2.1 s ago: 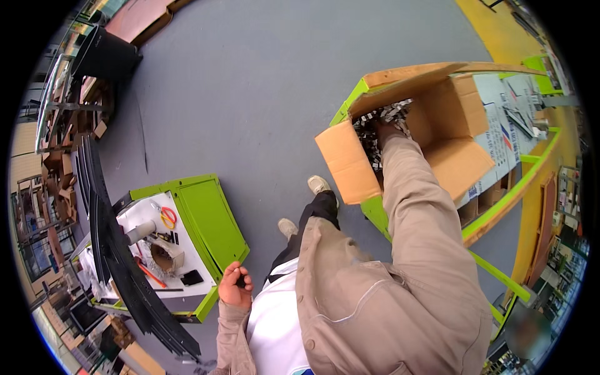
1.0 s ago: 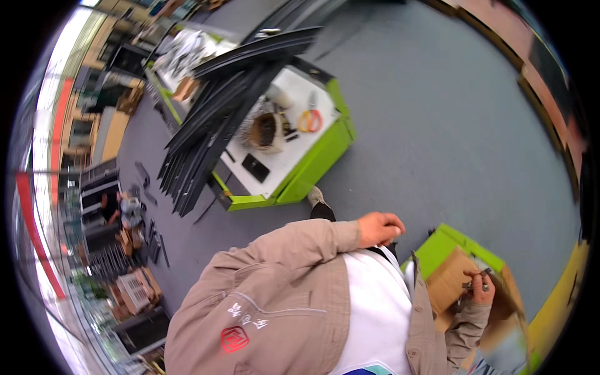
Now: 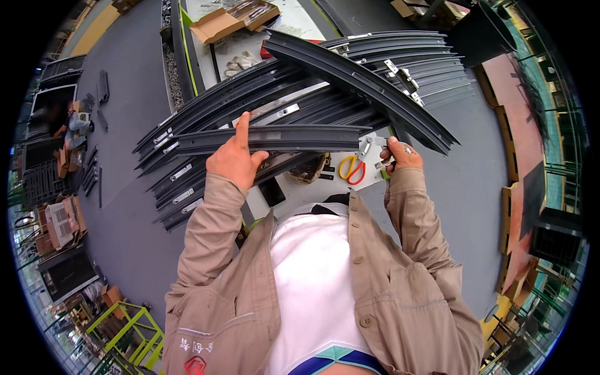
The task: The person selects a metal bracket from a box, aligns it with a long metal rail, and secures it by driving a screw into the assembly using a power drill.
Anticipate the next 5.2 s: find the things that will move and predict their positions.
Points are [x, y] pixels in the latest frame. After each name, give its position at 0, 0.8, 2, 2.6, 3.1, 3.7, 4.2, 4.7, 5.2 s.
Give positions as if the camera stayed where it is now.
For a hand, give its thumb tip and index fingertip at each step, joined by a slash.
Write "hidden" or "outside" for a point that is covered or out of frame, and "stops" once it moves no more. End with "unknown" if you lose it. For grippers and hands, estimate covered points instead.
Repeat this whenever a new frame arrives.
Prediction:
short dark metal rail: [270, 140] [274, 140] [281, 138] [292, 137] [288, 137] [284, 133] [275, 131] [271, 136] [276, 136]
handful of small metal brackets: [396, 154] [375, 143] [369, 176] [384, 142] [384, 143] [380, 148] [375, 142] [383, 136] [380, 144]
left hand: [266, 156]/[244, 112] [266, 156]/[253, 123] [344, 186]/[346, 176] [323, 135]/[314, 124] [331, 139]/[311, 125] [323, 136]/[317, 120] [300, 131]/[297, 115] [277, 132]/[268, 113] [303, 153]/[307, 135]
right hand: [391, 136]/[389, 147] [363, 138]/[361, 146] [359, 181]/[358, 176] [369, 141]/[368, 137] [370, 144]/[369, 140] [366, 147]/[364, 142] [364, 139]/[365, 133] [368, 132]/[374, 121] [381, 145]/[375, 138]

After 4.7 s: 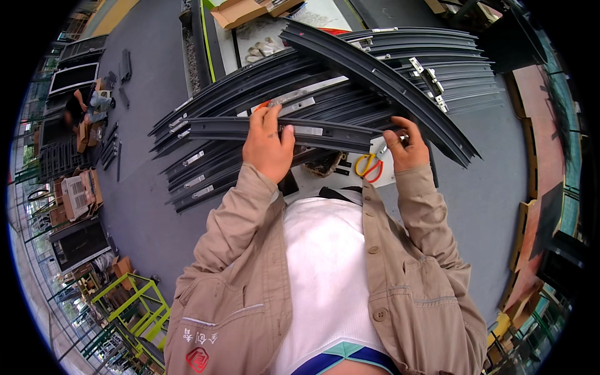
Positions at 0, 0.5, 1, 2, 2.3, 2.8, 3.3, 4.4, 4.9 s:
handful of small metal brackets: [400, 140] [396, 147] [419, 145] [439, 80] [409, 117] [388, 143] [358, 178] [376, 145] [412, 134]
left hand: [288, 126]/[280, 107] [312, 151]/[318, 132] [311, 147]/[316, 136] [285, 135]/[281, 122] [294, 137]/[293, 122] [283, 132]/[279, 107] [343, 184]/[359, 140] [278, 128]/[291, 111] [311, 131]/[317, 117]
right hand: [384, 134]/[392, 122] [397, 149]/[392, 140] [405, 141]/[411, 128] [435, 80]/[442, 76] [417, 124]/[410, 118] [392, 151]/[390, 145] [350, 181]/[353, 176] [375, 152]/[375, 139] [408, 141]/[404, 140]

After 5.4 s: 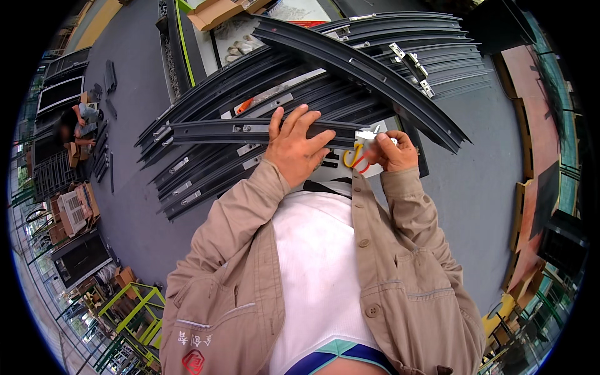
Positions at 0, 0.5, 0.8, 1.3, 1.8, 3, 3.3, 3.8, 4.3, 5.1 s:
short dark metal rail: [266, 132] [265, 132] [265, 132] [260, 133] [252, 139] [261, 136] [259, 130] [261, 128] [248, 126] [253, 123]
left hand: [323, 153]/[330, 136] [324, 152]/[332, 136] [323, 152]/[326, 134] [325, 150]/[336, 133] [327, 146]/[333, 128] [223, 145]/[216, 133] [219, 147]/[213, 132] [176, 161]/[168, 155] [200, 138]/[175, 148] [206, 138]/[178, 152]
right hand: [381, 135]/[383, 134] [372, 130]/[377, 129] [362, 131]/[367, 129] [360, 128]/[360, 110] [361, 112]/[357, 108] [372, 93]/[363, 85] [371, 87]/[361, 80] [373, 91]/[363, 83] [359, 87]/[352, 80] [355, 98]/[362, 88]

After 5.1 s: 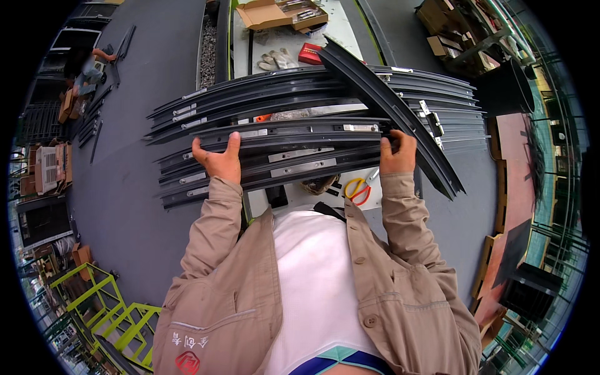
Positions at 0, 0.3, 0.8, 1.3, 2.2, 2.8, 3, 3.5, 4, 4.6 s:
short dark metal rail: [292, 134] [294, 137] [283, 145] [281, 142] [278, 143] [283, 138] [286, 133] [281, 139] [274, 138] [274, 138]
silver metal lock bar: [432, 123] [432, 123] [432, 123] [432, 123] [449, 107] [289, 147] [256, 135] [260, 154] [288, 121] [292, 117]
left hand: [235, 134]/[197, 139] [237, 136]/[200, 140] [234, 149]/[196, 149] [231, 147]/[221, 149] [211, 152]/[197, 150] [286, 169]/[276, 159] [254, 152]/[244, 145] [252, 163]/[249, 154] [268, 139]/[270, 120] [259, 132]/[260, 121]
right hand: [384, 138]/[392, 132] [373, 129]/[379, 129] [360, 132]/[366, 132] [356, 134]/[359, 128] [438, 118]/[440, 110] [346, 134]/[352, 127] [350, 124]/[356, 122] [342, 140]/[351, 128] [309, 110]/[306, 114] [321, 111]/[324, 121]

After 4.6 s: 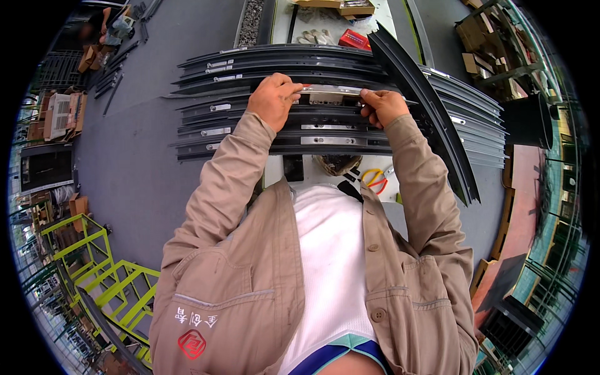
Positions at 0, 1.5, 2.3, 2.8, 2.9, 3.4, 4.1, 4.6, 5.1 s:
short dark metal rail: [305, 111] [302, 110] [295, 106] [295, 106] [295, 106] [295, 105] [301, 106] [295, 103] [317, 109]
silver metal lock bar: [331, 90] [317, 95] [299, 91] [299, 90] [299, 90] [299, 90] [304, 91] [318, 92] [332, 93]
left hand: [296, 96]/[299, 87] [266, 96]/[271, 87] [259, 88]/[263, 84] [259, 87]/[263, 84] [259, 87]/[262, 85] [258, 87]/[263, 85] [287, 101]/[292, 89] [318, 120]/[315, 90] [313, 118]/[314, 89]
right hand: [361, 90]/[361, 102] [360, 92]/[361, 88] [324, 127]/[315, 85] [323, 124]/[316, 86] [323, 124]/[316, 86] [323, 123]/[315, 86] [327, 123]/[316, 87] [328, 127]/[319, 88] [373, 93]/[375, 90]

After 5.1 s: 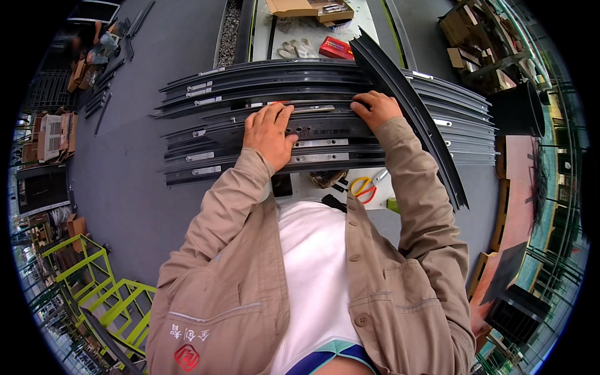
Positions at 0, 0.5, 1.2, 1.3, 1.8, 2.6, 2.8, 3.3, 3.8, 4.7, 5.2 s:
short dark metal rail: [298, 125] [298, 126] [297, 125] [297, 125] [297, 125] [298, 124] [296, 126] [302, 121] [312, 77] [328, 77] [324, 74]
silver metal lock bar: [311, 109] [309, 109] [310, 109] [310, 109] [311, 109] [312, 108] [310, 110] [312, 104] [298, 53] [310, 60] [303, 61]
left hand: [294, 136]/[292, 107] [292, 136]/[290, 107] [292, 136]/[290, 107] [292, 136]/[290, 107] [292, 136]/[290, 108] [289, 136]/[289, 109] [286, 135]/[287, 108] [291, 134]/[289, 107] [319, 102]/[297, 83] [326, 121]/[300, 86] [303, 95]/[305, 85]
right hand: [353, 104]/[356, 100] [355, 103]/[354, 101] [360, 103]/[355, 98] [360, 102]/[355, 98] [361, 102]/[354, 98] [389, 131]/[396, 120] [371, 133]/[373, 126] [373, 127]/[376, 117] [308, 138]/[323, 90] [327, 132]/[327, 98] [335, 127]/[338, 86]

